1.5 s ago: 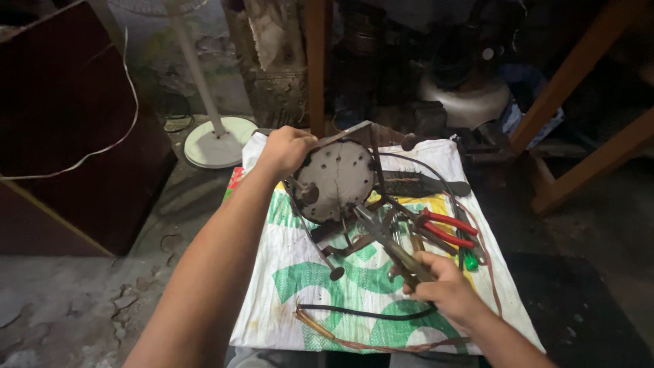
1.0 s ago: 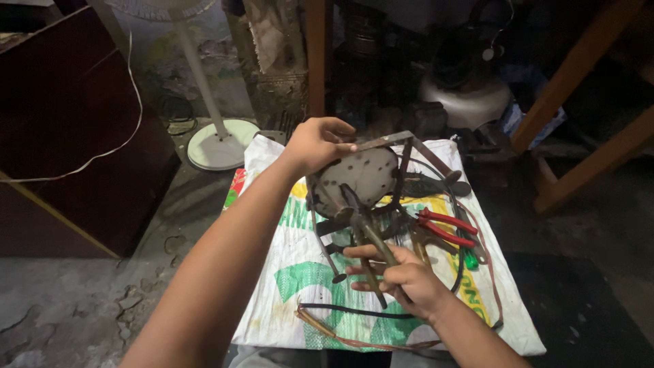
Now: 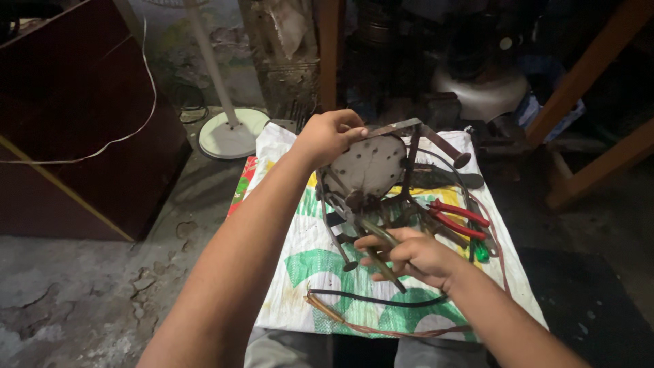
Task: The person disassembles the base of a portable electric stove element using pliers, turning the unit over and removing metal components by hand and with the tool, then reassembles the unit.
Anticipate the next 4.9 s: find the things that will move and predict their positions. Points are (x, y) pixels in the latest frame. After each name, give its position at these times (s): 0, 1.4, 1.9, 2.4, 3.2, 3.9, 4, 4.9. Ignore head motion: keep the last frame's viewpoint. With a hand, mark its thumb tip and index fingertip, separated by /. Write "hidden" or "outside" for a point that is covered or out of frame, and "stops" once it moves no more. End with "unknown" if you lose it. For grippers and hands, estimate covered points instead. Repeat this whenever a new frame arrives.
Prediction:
olive-handled pliers: (366, 235) (373, 217) (370, 214) (365, 230) (364, 227) (373, 222) (375, 224) (370, 228)
left hand: (367, 133)/(361, 128) (378, 140)/(368, 132) (378, 140)/(369, 133) (363, 134)/(361, 126) (345, 143)/(348, 146) (346, 145)/(341, 144) (346, 143)/(339, 144) (344, 145)/(345, 146)
right hand: (395, 263)/(361, 244) (398, 245)/(366, 230) (391, 259)/(385, 227) (395, 260)/(360, 239) (393, 250)/(356, 235) (397, 247)/(373, 219) (397, 253)/(373, 228) (389, 259)/(357, 240)

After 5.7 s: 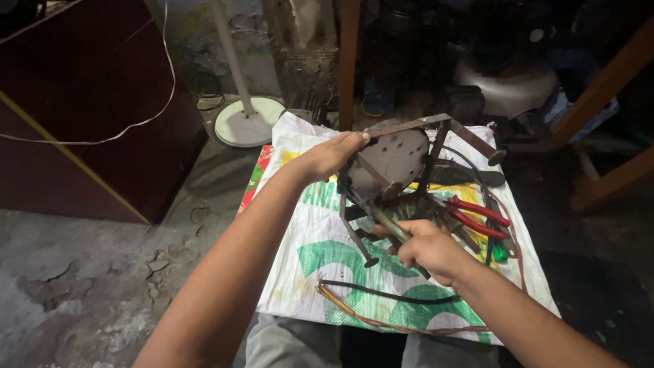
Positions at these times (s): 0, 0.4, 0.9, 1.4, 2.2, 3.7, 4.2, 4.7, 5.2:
portable electric stove: (394, 172) (394, 174) (394, 173) (410, 174) (409, 177) (427, 188) stops
olive-handled pliers: (386, 223) (388, 226) (411, 253) (411, 221) (438, 239) (463, 232) (460, 230) (461, 222) (458, 216)
left hand: (363, 137)/(361, 138) (364, 140)/(362, 141) (365, 146)/(364, 147) (371, 173)/(386, 142) (383, 167)/(403, 135) (429, 183)/(436, 149) (428, 166)/(429, 146) (426, 173)/(433, 151) (429, 165)/(429, 147)
right hand: (399, 257)/(370, 233) (404, 257)/(388, 226) (435, 304)/(409, 272) (417, 251)/(399, 223) (446, 285)/(430, 253) (480, 273)/(452, 241) (475, 259)/(444, 227) (479, 252)/(447, 224) (464, 246)/(453, 225)

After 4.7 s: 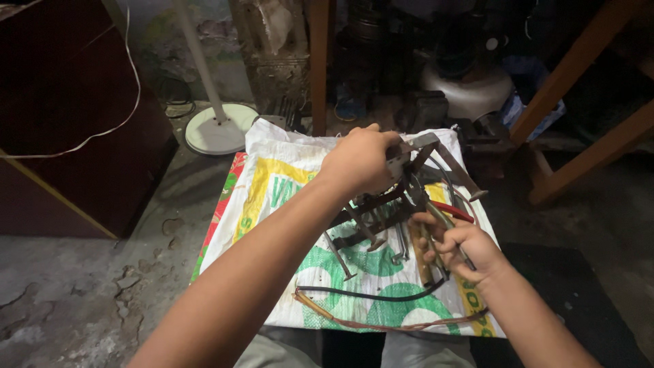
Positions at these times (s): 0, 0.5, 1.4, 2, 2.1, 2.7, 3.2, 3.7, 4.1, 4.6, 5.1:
portable electric stove: (394, 184) (396, 182) (394, 186) (389, 185) (401, 186) (363, 182) (362, 178) (365, 180) (354, 134) (371, 149) (385, 191)
olive-handled pliers: (429, 218) (427, 212) (421, 212) (409, 218) (349, 248) (416, 243) (438, 218) (464, 225) (464, 223) (462, 223) (469, 220)
left hand: (393, 171)/(399, 150) (396, 164)/(395, 146) (399, 160)/(402, 147) (393, 165)/(398, 147) (400, 168)/(411, 151) (347, 157)/(362, 137) (336, 158)/(359, 132) (357, 152)/(353, 141) (344, 97)/(343, 91) (358, 134)/(363, 130) (388, 196)/(366, 154)
right hand: (446, 245)/(416, 220) (433, 240)/(423, 221) (419, 243)/(423, 237) (412, 252)/(415, 239) (370, 273)/(369, 255) (429, 288)/(407, 260) (452, 264)/(432, 233) (463, 270)/(452, 233) (462, 266)/(452, 229) (461, 268)/(450, 232) (463, 263)/(454, 228)

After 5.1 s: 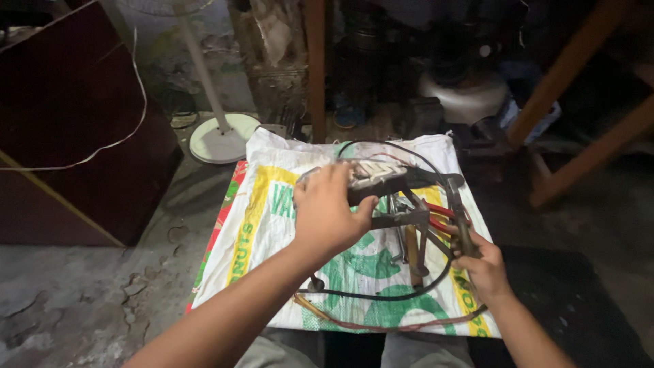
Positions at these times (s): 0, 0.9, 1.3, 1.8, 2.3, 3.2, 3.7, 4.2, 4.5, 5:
portable electric stove: (373, 194) (357, 191) (340, 176) (339, 184) (337, 180) (334, 183) stops
olive-handled pliers: (461, 223) (419, 178) (404, 174) (428, 208) (416, 234) stops
left hand: (375, 199)/(354, 159) (324, 178)/(292, 157) (302, 164)/(287, 144) (277, 161)/(283, 156) (293, 168)/(285, 160) (287, 166)/(275, 155) (281, 169)/(292, 175) (268, 169)/(289, 176) (274, 172)/(291, 178) (272, 166)/(291, 179)
right hand: (457, 265)/(448, 231) (414, 192)/(414, 189) (387, 212)/(393, 199) (421, 231)/(429, 216) (416, 191)/(414, 176) (353, 161)/(348, 144) (374, 162)/(366, 144) (390, 185)/(391, 168) (381, 184)/(384, 170) (297, 186)/(294, 162)

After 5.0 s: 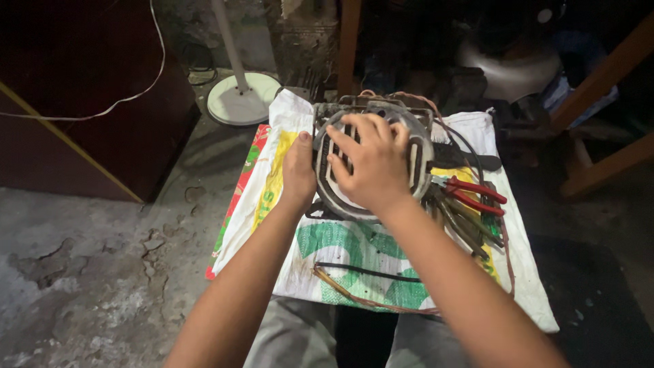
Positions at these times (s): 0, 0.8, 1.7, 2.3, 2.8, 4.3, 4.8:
left hand: (302, 134)/(320, 149) (316, 141)/(322, 150) (318, 152)/(322, 156) (319, 142)/(324, 155) (315, 138)/(325, 155) (296, 142)/(318, 147) (299, 145)/(320, 150)
right hand: (332, 159)/(330, 132) (388, 153)/(379, 142) (412, 140)/(410, 123) (414, 129)/(412, 116) (420, 122)/(411, 114) (439, 173)/(435, 167) (443, 177)/(437, 173)

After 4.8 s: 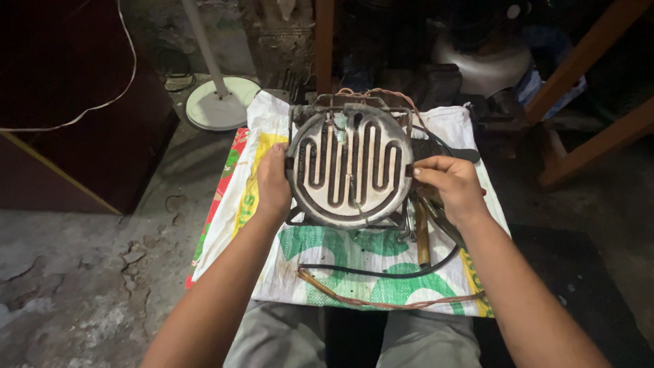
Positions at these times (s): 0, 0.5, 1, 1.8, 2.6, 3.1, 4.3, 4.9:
right hand: (420, 172)/(415, 168) (438, 182)/(434, 175) (441, 224)/(441, 202) (457, 212)/(458, 186) (482, 224)/(449, 216) (482, 210)/(452, 199) (443, 212)/(463, 182) (469, 179)/(475, 165)

